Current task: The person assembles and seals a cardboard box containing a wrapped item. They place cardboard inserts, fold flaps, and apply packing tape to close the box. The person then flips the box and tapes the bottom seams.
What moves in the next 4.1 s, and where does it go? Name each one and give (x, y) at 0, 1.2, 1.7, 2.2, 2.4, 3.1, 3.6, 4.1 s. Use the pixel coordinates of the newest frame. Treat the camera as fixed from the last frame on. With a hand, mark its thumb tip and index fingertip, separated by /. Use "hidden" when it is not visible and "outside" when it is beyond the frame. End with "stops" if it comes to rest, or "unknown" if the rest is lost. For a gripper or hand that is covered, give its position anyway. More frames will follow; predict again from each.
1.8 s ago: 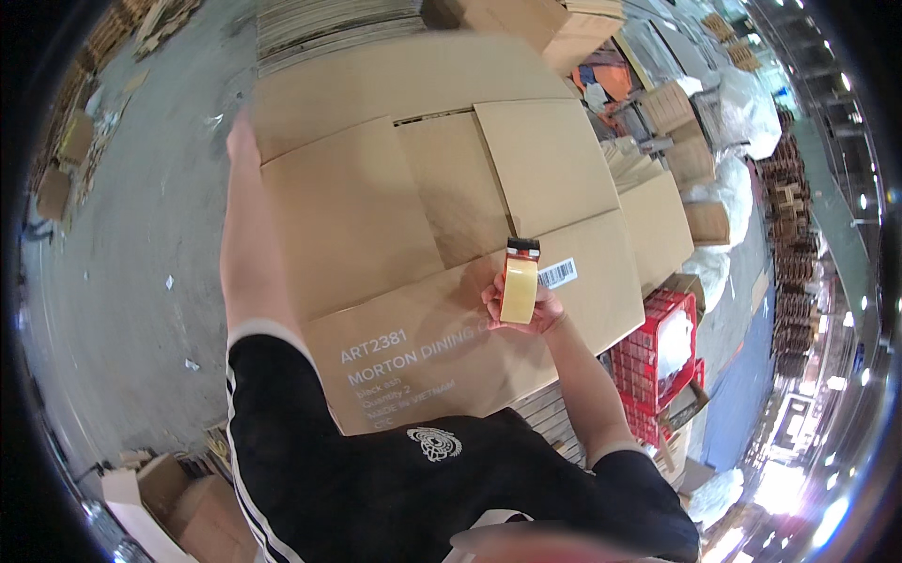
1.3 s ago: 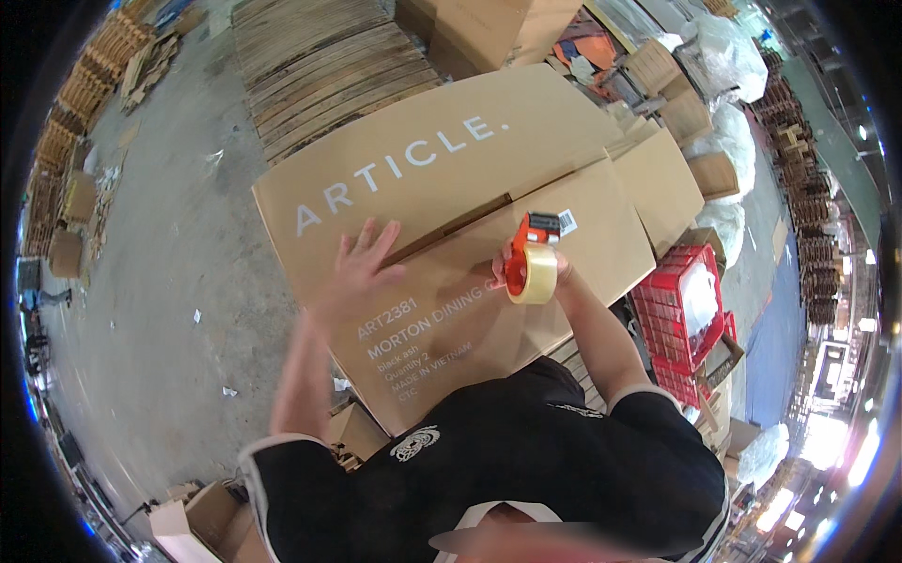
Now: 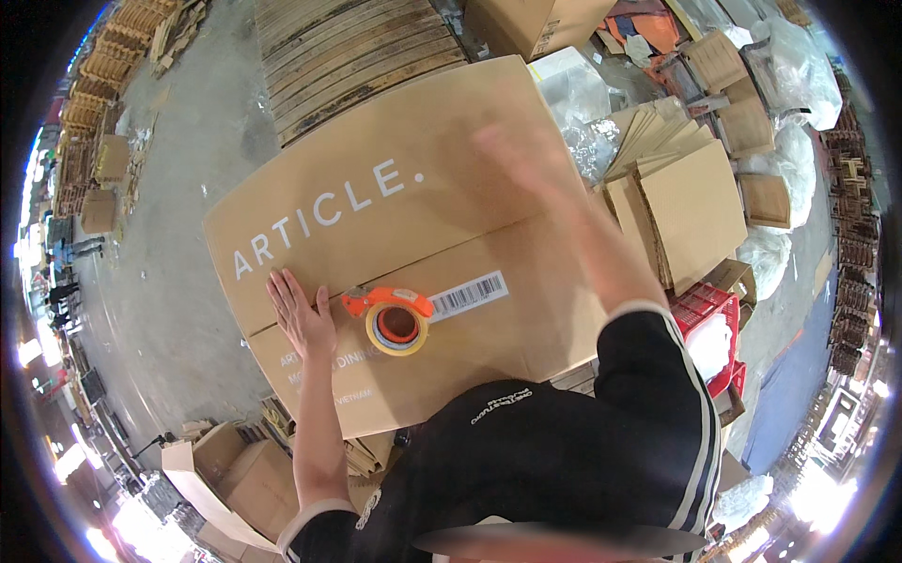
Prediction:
large ARTICLE cardboard box: (416, 262) (391, 241) (386, 248) (399, 254) (403, 261) (381, 246) (364, 228) (364, 228)
orange tape dispenser with tape roll: (393, 320) (393, 320) (393, 320) (393, 320) (393, 320) (382, 253) (309, 152) (303, 126)
left hand: (319, 289)/(283, 271) (310, 266)/(278, 247) (218, 247)/(223, 243) (252, 126)/(252, 136) (245, 130)/(248, 141) (286, 103)/(294, 92) (297, 133)/(313, 92) (298, 112)/(310, 102)
right hand: (512, 131)/(518, 108) (331, 132)/(337, 104) (322, 134)/(330, 102) (315, 139)/(322, 104) (312, 143)/(319, 112) (405, 243)/(397, 211) (349, 133)/(343, 126) (338, 100)/(343, 93)

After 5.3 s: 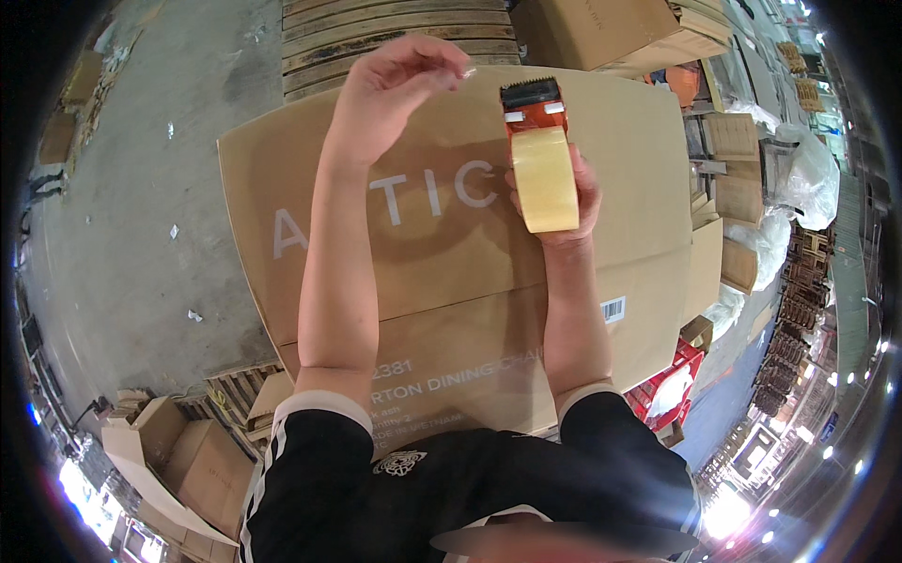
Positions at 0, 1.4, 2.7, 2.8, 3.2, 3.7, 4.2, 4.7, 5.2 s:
orange tape dispenser with tape roll: (541, 162) (524, 135) (489, 110) (497, 106) (499, 107) (463, 144) (513, 178) (521, 111) (475, 53)
scrap of clear tape: hidden hidden hidden hidden (455, 17) (363, 61) (484, 107) outside outside
left hand: (441, 76)/(456, 69) (485, 87)/(493, 77) (450, 31)/(439, 29) (449, 36)/(438, 35) outside outside (443, 25)/(442, 34) outside outside
right hand: (580, 150)/(535, 130) (561, 121)/(520, 93) (520, 147)/(527, 89) (528, 146)/(531, 87) (546, 114)/(514, 84) (527, 162)/(479, 124) (570, 202)/(508, 160) (555, 117)/(537, 90) outside

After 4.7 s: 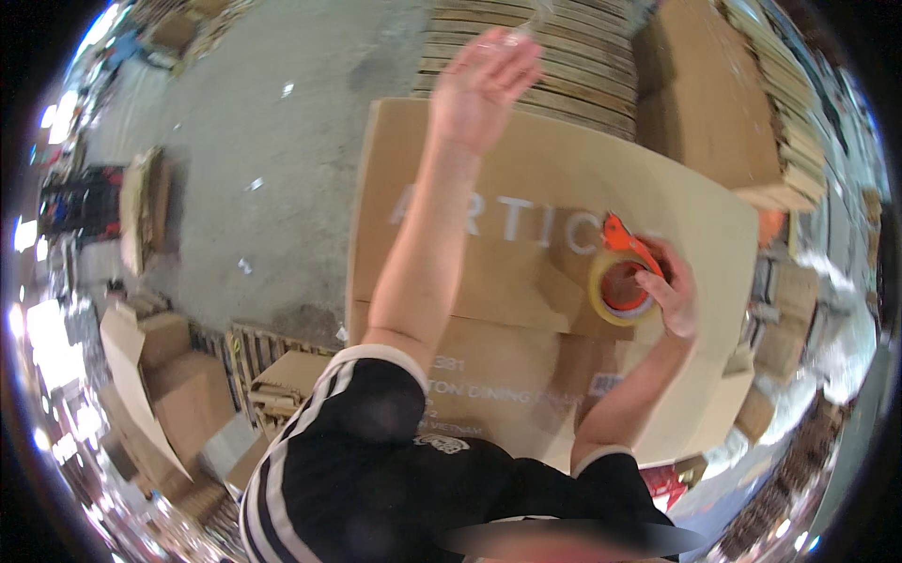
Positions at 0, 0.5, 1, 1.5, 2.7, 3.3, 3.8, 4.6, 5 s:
orange tape dispenser with tape roll: (624, 276) (633, 211) stops
scrap of clear tape: (533, 20) (589, 72) (591, 83) (589, 85) (605, 88) hidden hidden (387, 31) (487, 241)
left hand: (482, 41)/(503, 33) (577, 72)/(581, 74) (555, 78)/(546, 74) (557, 102)/(554, 61) (589, 86)/(594, 78) (569, 56)/(573, 36) (579, 55)/(558, 29) (386, 14)/(392, 20) (437, 11)/(421, 2)
right hand: (647, 275)/(642, 239) (571, 65)/(575, 43) (573, 82)/(577, 73) (593, 83)/(588, 76) (591, 89)/(579, 76) (585, 73)/(572, 50) (591, 74)/(572, 48) (617, 72)/(608, 63) (599, 67)/(599, 60)

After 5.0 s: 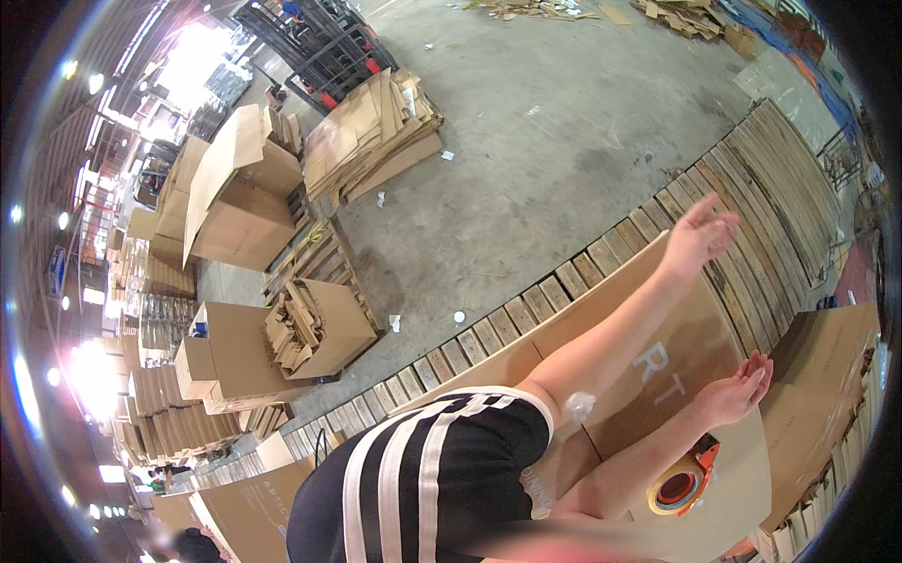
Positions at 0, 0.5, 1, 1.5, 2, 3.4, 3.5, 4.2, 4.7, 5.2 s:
orange tape dispenser with tape roll: (682, 481) (682, 481) (682, 481) (682, 481) (682, 481) (785, 384) (784, 384) (790, 390) (571, 539) (529, 561)
scrap of clear tape: (579, 407) (606, 422) (632, 437) (658, 450) hidden hidden hidden hidden hidden hidden
left hand: (721, 219)/(714, 191) (685, 201)/(706, 207) (694, 186)/(711, 194) (701, 168)/(726, 178) (713, 165)/(734, 177) (779, 301)/(778, 283) (779, 299)/(778, 281) (785, 282)/(783, 268) (800, 257)/(796, 243) (672, 394)/(707, 350)
right hand: (766, 370)/(770, 360) (632, 334)/(653, 316) (621, 427)/(635, 416) (666, 437)/(689, 432) outside (802, 362)/(802, 366) (804, 360)/(802, 368) (815, 356)/(810, 363) (585, 547)/(596, 538) outside/(545, 555)

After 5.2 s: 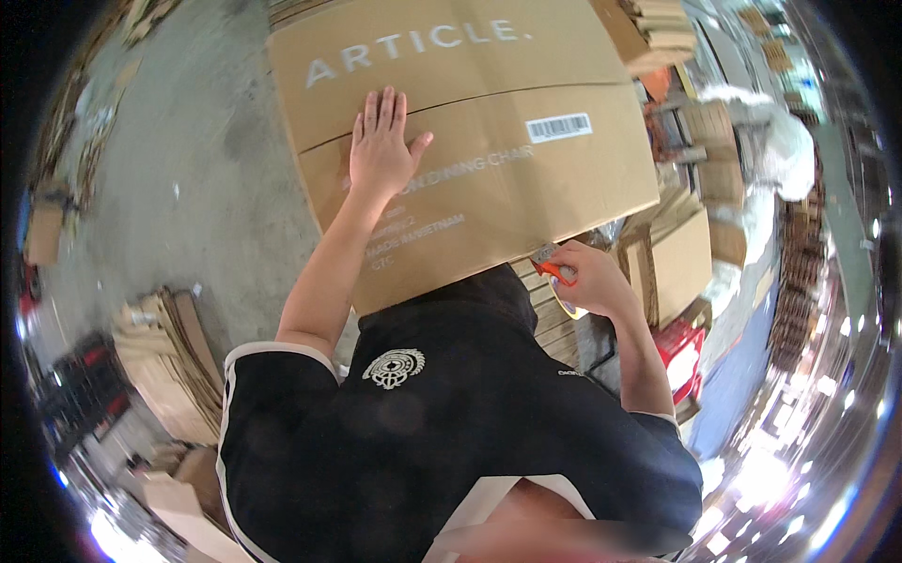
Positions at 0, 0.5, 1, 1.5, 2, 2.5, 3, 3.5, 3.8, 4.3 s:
orange tape dispenser with tape roll: (561, 277) (429, 174) (252, 155) (623, 11) (616, 54) (631, 49) (628, 14) (639, 50) (643, 53) (600, 3)
left hand: (424, 131)/(397, 92) (426, 127)/(382, 97) (414, 119)/(380, 95) (407, 117)/(378, 101) (527, 68)/(504, 43) (601, 104)/(592, 105) (598, 35)/(594, 23) (567, 17)/(561, 22) (588, 34)/(577, 36) (604, 93)/(587, 90)
right hand: (563, 283)/(553, 262) (479, 188)/(450, 176) (262, 158)/(262, 155) (619, 31)/(595, 28) (608, 60)/(596, 61) (619, 59)/(613, 59) (612, 20)/(604, 16) (641, 67)/(636, 66) (640, 74)/(638, 74) (583, 8)/(582, 8)

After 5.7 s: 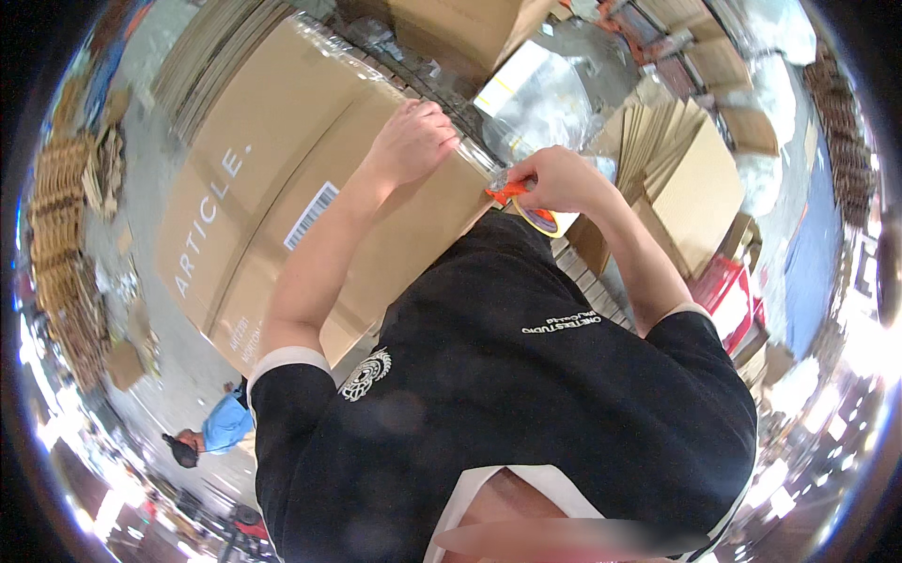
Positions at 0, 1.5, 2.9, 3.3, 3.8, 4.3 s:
orange tape dispenser with tape roll: (533, 207) (568, 131) (232, 324) (139, 308) (166, 304) (205, 298)
left hand: (450, 138)/(447, 132) (333, 48)/(307, 30) (286, 323)/(259, 304) (196, 272)/(195, 275) (207, 265)/(183, 240) (195, 252)/(214, 250)
right hand: (523, 202)/(516, 184) (569, 125)/(568, 111) (236, 336)/(237, 327) (146, 321)/(147, 314) (161, 271)/(165, 267) (223, 309)/(206, 304)

